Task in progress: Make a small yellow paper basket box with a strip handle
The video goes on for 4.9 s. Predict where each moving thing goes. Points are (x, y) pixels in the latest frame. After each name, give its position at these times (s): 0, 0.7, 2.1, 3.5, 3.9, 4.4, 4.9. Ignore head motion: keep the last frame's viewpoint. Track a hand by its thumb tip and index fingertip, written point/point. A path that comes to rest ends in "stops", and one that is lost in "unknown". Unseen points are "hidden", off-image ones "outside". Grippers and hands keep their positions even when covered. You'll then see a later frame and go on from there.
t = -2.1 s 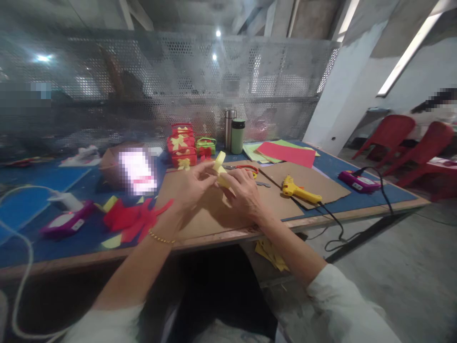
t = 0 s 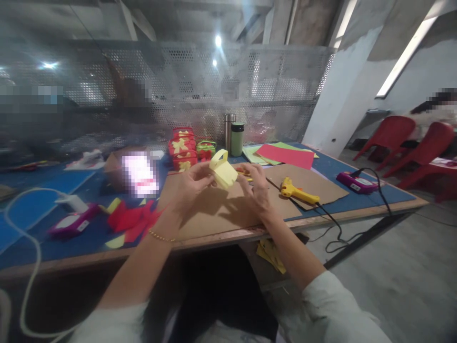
yellow paper basket: (224, 172) (230, 178) (226, 176) (239, 173) (226, 172) (222, 187) (216, 191)
right hand: (239, 176)/(237, 167) (244, 169)/(240, 171) (248, 166)/(239, 168) (238, 178)/(241, 168) (222, 182)/(225, 161) (229, 176)/(224, 169) (224, 183)/(223, 185)

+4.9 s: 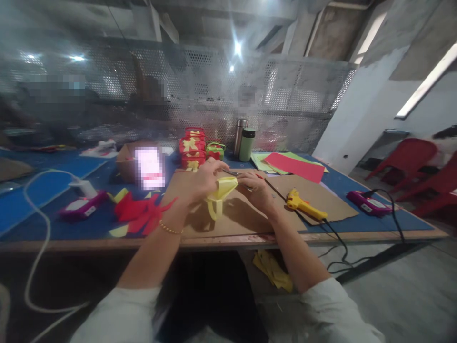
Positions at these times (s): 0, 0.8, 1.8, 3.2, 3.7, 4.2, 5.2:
yellow paper basket: (221, 192) (222, 200) (231, 181) (226, 181) (227, 180) (228, 181) (231, 177)
left hand: (225, 178)/(229, 173) (226, 178)/(228, 183) unknown
right hand: (231, 186)/(229, 188) (233, 187)/(232, 182) (238, 175)/(240, 176) (235, 178)/(237, 180) (232, 181)/(230, 188) (232, 181)/(233, 184) (253, 182)/(249, 175)

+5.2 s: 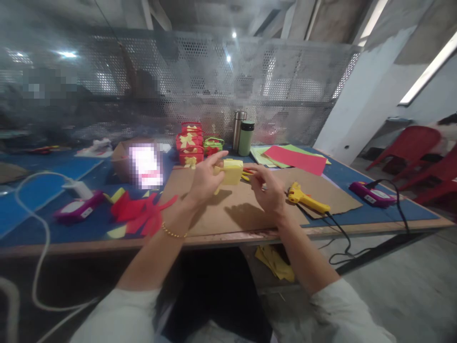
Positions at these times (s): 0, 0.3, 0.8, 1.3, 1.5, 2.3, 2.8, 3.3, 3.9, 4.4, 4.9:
yellow paper basket: (230, 172) (231, 173) (233, 171) (239, 175) (240, 175) (242, 175) (243, 175) (244, 175) (244, 174) (243, 175) (236, 184)
yellow hot glue gun: (306, 199) (301, 195) (306, 194) (273, 185) (274, 186) (275, 188) (275, 190) (276, 191) (280, 191) (281, 191) (290, 191)
left hand: (220, 173)/(228, 153) (221, 171)/(229, 153) (222, 173)/(232, 156) (230, 178)/(244, 162) (231, 179)/(245, 162) (233, 177)/(248, 162) (232, 177)/(248, 162) (233, 177)/(247, 164) (233, 175)/(247, 163) (235, 177)/(246, 164) (234, 176)/(238, 159)
right hand: (252, 177)/(248, 170) (298, 192)/(296, 189) (305, 194)/(302, 199) (285, 195)/(271, 202) (285, 196)/(270, 202) (284, 197)/(274, 203) (281, 199)/(275, 203) (281, 199)/(275, 203) (284, 200)/(277, 202) (286, 200)/(278, 203) (292, 202)/(283, 206)

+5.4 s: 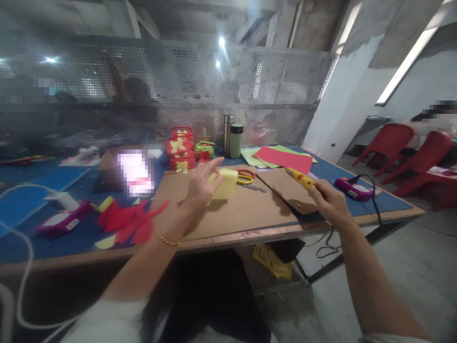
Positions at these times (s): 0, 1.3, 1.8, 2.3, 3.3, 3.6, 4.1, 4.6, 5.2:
yellow paper basket: (224, 184) (224, 183) (223, 186) (223, 182) (230, 196) (225, 185) (214, 182) (224, 174) (234, 179)
yellow hot glue gun: (303, 180) (300, 190) stops
left hand: (221, 176)/(224, 160) (219, 176)/(222, 159) (223, 176)/(222, 160) (222, 175)/(221, 161) (223, 184)/(232, 171) (214, 181)/(222, 163) (210, 175)/(208, 159) (222, 176)/(220, 156) (226, 181)/(229, 175)
right hand: (306, 188)/(301, 188) (226, 181)/(223, 177) (224, 181)/(219, 173) (228, 179)/(228, 179) (231, 179)/(223, 181) (232, 176)/(225, 176) (211, 194)/(210, 170) (223, 182)/(220, 167) (238, 187)/(236, 167)

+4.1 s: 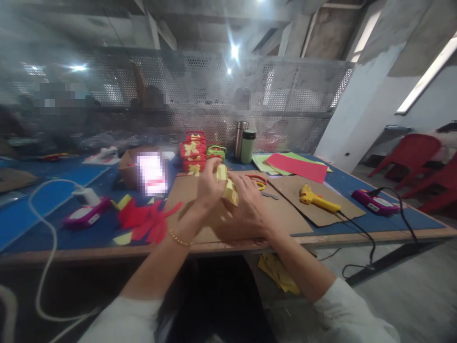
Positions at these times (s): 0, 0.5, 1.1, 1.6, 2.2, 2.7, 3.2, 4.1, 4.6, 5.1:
yellow paper basket: (228, 186) (238, 178) (248, 183) (242, 179) (238, 183) (234, 179) (236, 175) (247, 187) stops
left hand: (223, 178)/(223, 162) (236, 180)/(234, 160) (241, 185)/(243, 179) (247, 186)/(235, 162) (242, 180)/(234, 167) (236, 176)/(228, 161) (239, 177)/(229, 163) (244, 185)/(250, 166) (245, 180)/(254, 180) (246, 181)/(255, 180)
right hand: (224, 198)/(224, 174) (236, 186)/(234, 171) (252, 192)/(250, 171) (244, 187)/(242, 169) (244, 193)/(236, 171) (246, 197)/(236, 180) (241, 192)/(232, 181) (247, 181)/(246, 179) stops

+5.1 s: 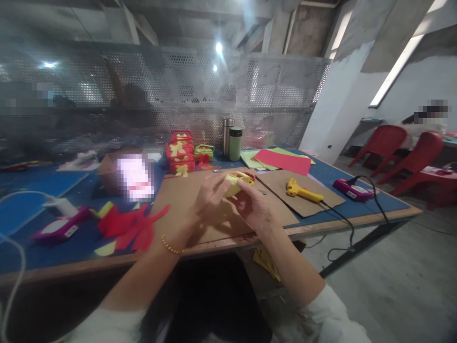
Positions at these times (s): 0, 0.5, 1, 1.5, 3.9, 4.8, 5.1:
yellow paper basket: (233, 186) (231, 187) (233, 186) (235, 188) (209, 170) (217, 177) (215, 177)
left hand: (232, 180)/(242, 178) (229, 176)/(241, 179) (235, 181)/(241, 171) (236, 183)/(245, 179) (207, 172)/(206, 169) (214, 173)/(215, 177) (207, 171)/(208, 165)
right hand: (237, 181)/(234, 178) (236, 182)/(232, 181) (238, 180)/(233, 179) (237, 183)/(235, 181) (220, 179)/(214, 184) unknown

